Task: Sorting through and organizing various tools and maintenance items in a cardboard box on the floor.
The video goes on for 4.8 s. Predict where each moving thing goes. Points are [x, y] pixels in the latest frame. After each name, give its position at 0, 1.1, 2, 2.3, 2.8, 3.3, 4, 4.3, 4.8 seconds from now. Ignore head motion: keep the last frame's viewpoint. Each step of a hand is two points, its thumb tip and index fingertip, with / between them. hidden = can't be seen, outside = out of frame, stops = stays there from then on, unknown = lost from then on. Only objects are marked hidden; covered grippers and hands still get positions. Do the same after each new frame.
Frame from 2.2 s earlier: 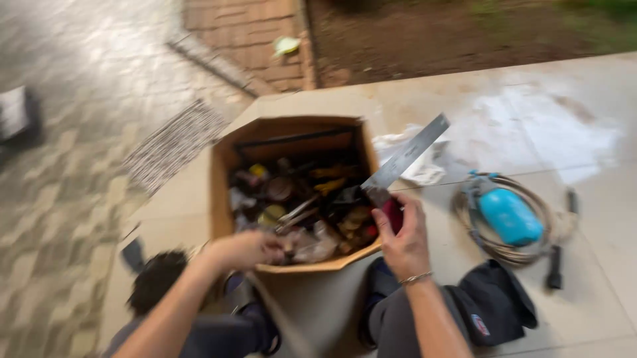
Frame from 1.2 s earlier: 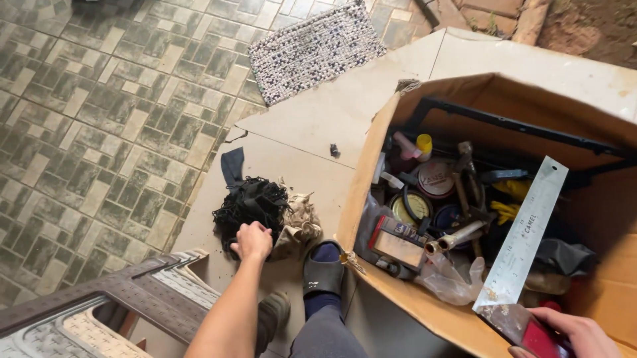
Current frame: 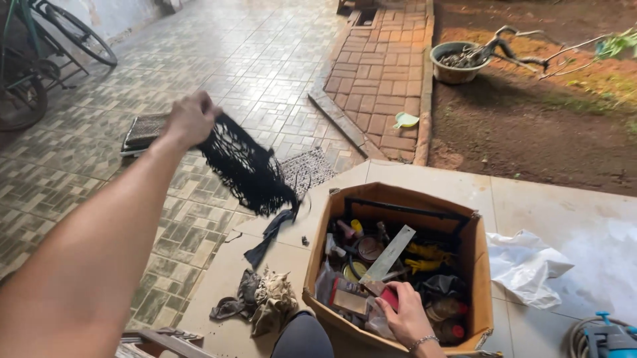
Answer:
steel try square with red handle: [385, 264] [368, 303] stops
black cargo net: [247, 171] [285, 290] [380, 280] [349, 308] [419, 303] [419, 306] [425, 345] [415, 335] [426, 241]
dark blue cloth strip: [269, 239] [233, 255] [258, 244] stops
left hand: [215, 101]/[209, 106] [347, 247]/[351, 213] [323, 236]/[333, 225] [396, 259]/[388, 235] [342, 292]/[351, 270] [346, 304]/[353, 297] [372, 331]/[367, 305] [371, 306]/[367, 298] [361, 168]/[359, 159]
right hand: [379, 298]/[388, 284] [351, 238]/[350, 215] [491, 247]/[497, 239] [386, 284]/[389, 231] [526, 265]/[514, 262] [550, 300]/[533, 282] [497, 344]/[486, 332] [471, 334]/[484, 324] [559, 223]/[551, 211]

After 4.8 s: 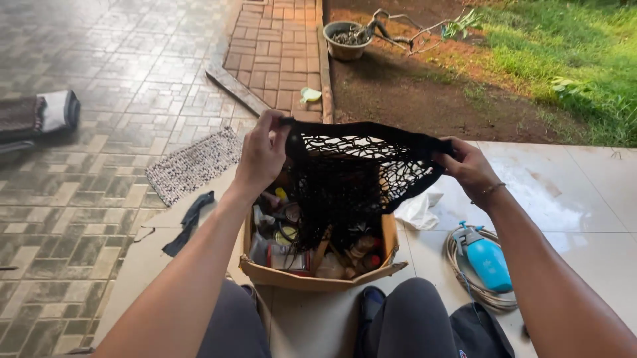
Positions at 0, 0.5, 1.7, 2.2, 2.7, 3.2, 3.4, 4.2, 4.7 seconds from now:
black cargo net: [353, 177] [337, 227] [367, 151] [334, 183] [289, 216] [368, 217] [366, 216] [349, 220] [359, 188]
left hand: [289, 128]/[285, 120] [356, 149]/[349, 128] [249, 96]/[251, 91] [305, 93]/[306, 123] [243, 145]/[226, 166] [329, 204]/[332, 219] [320, 188]/[320, 202] [319, 209]/[306, 175] [323, 156]/[316, 137]
right hand: [435, 156]/[430, 149] [357, 143]/[356, 128] [481, 92]/[478, 90] [352, 223]/[349, 226] [466, 114]/[435, 109] outside/[424, 5] [489, 4]/[459, 16] [441, 47]/[408, 59] [568, 91]/[539, 93]

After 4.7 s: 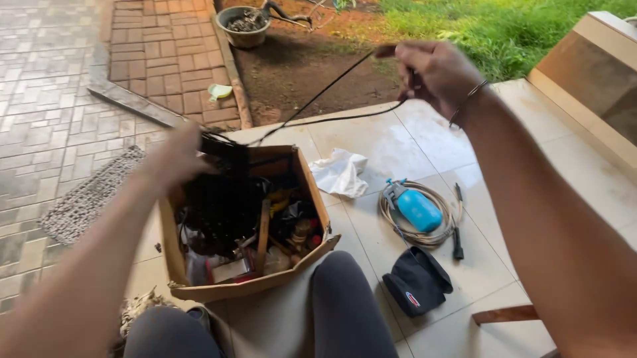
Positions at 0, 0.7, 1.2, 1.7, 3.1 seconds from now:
black cargo net: [219, 194] [233, 127] [409, 179] [419, 275] [342, 240]
left hand: [213, 162]/[201, 144] [249, 32]/[241, 34] [364, 161]/[358, 135] [370, 230]/[370, 212] [219, 241]/[217, 239]
right hand: [397, 54]/[378, 60] [257, 154]/[260, 98] [426, 173]/[422, 152] [438, 264]/[433, 251] [263, 235]/[261, 232]

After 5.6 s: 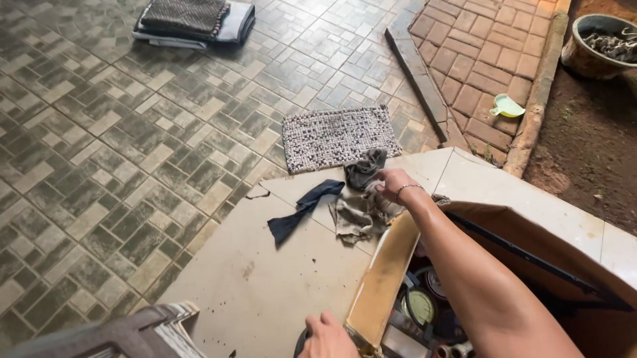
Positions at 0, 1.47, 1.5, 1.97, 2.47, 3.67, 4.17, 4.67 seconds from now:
bunch of dirty beige and gray rags: [363, 199] [373, 188] stops
right hand: [378, 189]/[373, 179] outside outside outside outside outside outside outside

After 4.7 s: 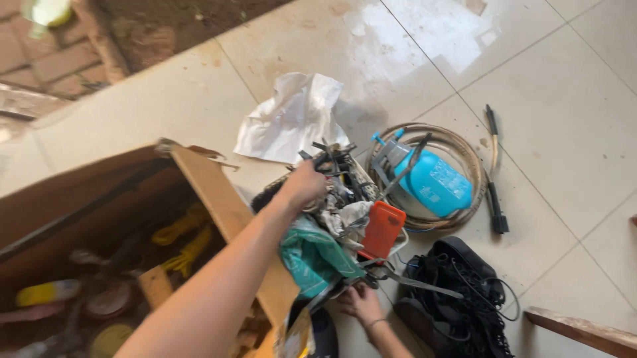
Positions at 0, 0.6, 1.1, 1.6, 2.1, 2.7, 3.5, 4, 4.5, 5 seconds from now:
steel try square with red handle: [157, 288] [157, 288] [177, 332] [145, 356] outside [72, 338] [323, 99] [278, 102] stops
white basket filled with teal bag, rags and tools: [333, 234] [298, 278] stops
metal cross lug wrenches: [122, 312] [122, 312] [122, 312] [122, 312] [122, 312] [122, 312] [122, 312] [122, 312] [122, 312] [134, 305]
left hand: [315, 176]/[314, 164] outside outside outside outside outside outside outside outside outside
right hand: [351, 286]/[349, 288] [187, 291]/[189, 284] [153, 296]/[134, 274] outside/[59, 356] outside outside [338, 141]/[330, 146] [271, 158]/[266, 168] outside/[134, 354] outside

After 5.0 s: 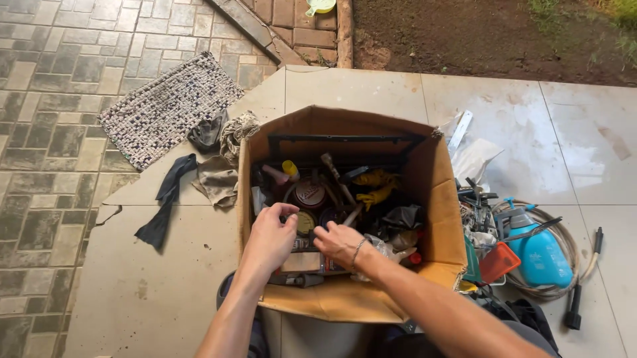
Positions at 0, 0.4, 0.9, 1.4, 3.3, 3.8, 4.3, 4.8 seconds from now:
metal cross lug wrenches: [348, 204] [359, 195] [375, 213] [391, 240] [488, 92] [464, 133] [450, 138] [450, 138]
left hand: [294, 215]/[294, 209] [302, 217]/[307, 213] [303, 214]/[309, 212] [317, 182]/[323, 193] unknown
right hand: [333, 253]/[325, 245] [359, 233]/[357, 223] [396, 199]/[397, 178] [425, 189]/[426, 179] [524, 73]/[539, 79] [460, 161]/[466, 169] [445, 170]/[443, 171] [472, 147]/[465, 146]

